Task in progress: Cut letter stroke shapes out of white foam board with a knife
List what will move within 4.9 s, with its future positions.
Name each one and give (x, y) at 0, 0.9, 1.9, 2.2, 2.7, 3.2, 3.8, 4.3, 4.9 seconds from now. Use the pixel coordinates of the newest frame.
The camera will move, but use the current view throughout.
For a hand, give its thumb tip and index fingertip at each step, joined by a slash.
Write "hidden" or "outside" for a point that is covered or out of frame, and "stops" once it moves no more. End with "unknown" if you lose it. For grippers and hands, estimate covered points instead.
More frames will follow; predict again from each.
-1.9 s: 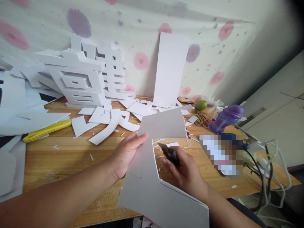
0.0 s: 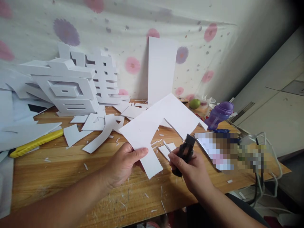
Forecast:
angular white foam board piece: (154, 119) (176, 113) (177, 116) (181, 118) (187, 126) (183, 123) (155, 119) (151, 118) (146, 118)
black utility knife: (184, 155) (166, 167) (174, 163) (170, 165) (166, 169) (171, 184) (174, 162) (174, 162) (178, 161)
left hand: (149, 150)/(149, 155) (151, 169)/(154, 174) (150, 168)/(152, 184) (149, 171)/(153, 186) (150, 178)/(152, 194) (147, 172)/(146, 186) (149, 150)/(152, 143) (148, 146)/(149, 143) (148, 144)/(147, 142)
right hand: (168, 154)/(170, 159) (166, 179)/(158, 168) (179, 174)/(165, 162) (176, 170)/(159, 170) (172, 169)/(164, 180) (176, 178)/(167, 190) (173, 165)/(161, 160) (159, 165)/(163, 167) (164, 164)/(167, 163)

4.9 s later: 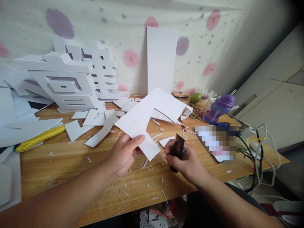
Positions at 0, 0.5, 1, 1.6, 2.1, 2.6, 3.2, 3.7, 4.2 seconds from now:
angular white foam board piece: (145, 111) (141, 105) (148, 105) (151, 116) (151, 120) (146, 126) (115, 114) (127, 127) hidden
black utility knife: (177, 152) (170, 159) (205, 140) (206, 143) (201, 146) (195, 148) (152, 184) (183, 151) (203, 142)
left hand: (147, 136)/(147, 135) (147, 135)/(148, 136) (146, 135)/(148, 136) (137, 126)/(136, 121) (135, 123)/(131, 123) (135, 132)/(135, 126) (118, 110)/(120, 114) (130, 125)/(130, 128) unknown
right hand: (164, 156)/(167, 155) (155, 156)/(160, 160) (193, 130)/(194, 127) (193, 132)/(195, 131) (188, 134)/(191, 134) (182, 136)/(185, 134) (141, 157)/(137, 168) (176, 132)/(173, 137) (194, 127)/(191, 133)

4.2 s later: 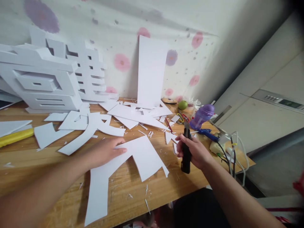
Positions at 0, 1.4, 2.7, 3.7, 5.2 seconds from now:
angular white foam board piece: hidden (113, 170) (120, 159) (122, 169) (121, 167)
black utility knife: (186, 149) (205, 146) (198, 163) (189, 181) (181, 177)
right hand: (179, 135)/(176, 140) (182, 150)/(180, 140) (164, 161)/(166, 161) (155, 174)/(156, 175) (150, 171)/(153, 173)

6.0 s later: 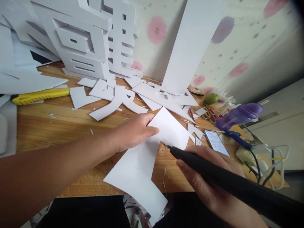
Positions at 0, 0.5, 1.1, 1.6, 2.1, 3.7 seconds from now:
angular white foam board piece: (148, 148) (148, 148) (149, 149) (149, 148) (149, 151) (152, 138)
black utility knife: (230, 181) (233, 182) (230, 183) (231, 184) (231, 187) (215, 154)
left hand: (159, 130)/(161, 128) (158, 130)/(162, 128) (160, 131)/(163, 130) (159, 130)/(162, 128) (160, 131)/(163, 130) (161, 124)/(157, 116)
right hand: (181, 160)/(182, 157) (184, 160)/(186, 162) (181, 160)/(184, 163) (182, 156)/(184, 161) (180, 161)/(183, 163) (202, 144)/(202, 136)

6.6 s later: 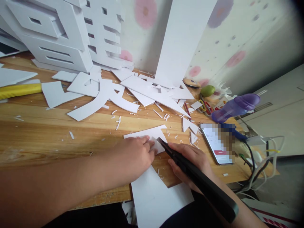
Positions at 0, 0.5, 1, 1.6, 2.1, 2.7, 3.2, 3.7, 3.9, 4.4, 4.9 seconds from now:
black utility knife: (197, 177) (199, 182) (204, 190) (213, 200) (213, 175) (202, 173) (202, 175) (200, 179) (202, 184) (209, 196) (214, 198)
left hand: (143, 159)/(158, 155) (147, 157)/(159, 149) (147, 154)/(153, 150) unknown
right hand: (173, 160)/(168, 147) (174, 164)/(169, 150) (178, 169)/(171, 154) (187, 179)/(180, 164) (181, 158)/(178, 146) (174, 154)/(170, 144) (174, 156)/(169, 145) (176, 160)/(168, 149) (177, 164)/(169, 152) (183, 173)/(174, 160) (186, 178)/(180, 163)

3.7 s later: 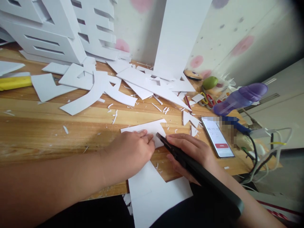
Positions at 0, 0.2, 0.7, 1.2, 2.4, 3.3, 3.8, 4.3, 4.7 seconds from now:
angular white foam board piece: (143, 169) (143, 168) (143, 167) (143, 167) (144, 170) (144, 170) (141, 166) (139, 168) (136, 172)
black utility knife: (199, 173) (201, 178) (208, 190) (213, 192) (199, 168) (205, 183) (257, 178) (209, 136) (209, 143)
left hand: (145, 148)/(153, 141) (146, 148)/(153, 142) (143, 149)/(150, 143) (143, 148)/(151, 143) (143, 149)/(151, 144) (143, 148)/(150, 146) (149, 148)/(150, 138) (151, 145)/(161, 124) (151, 145)/(165, 124)
right hand: (174, 154)/(166, 143) (175, 158)/(167, 146) (182, 167)/(172, 154) (185, 172)/(178, 157) (169, 150)/(166, 137) (176, 161)/(167, 148) (201, 157)/(201, 154) (188, 140)/(187, 145) (181, 149)/(181, 151)

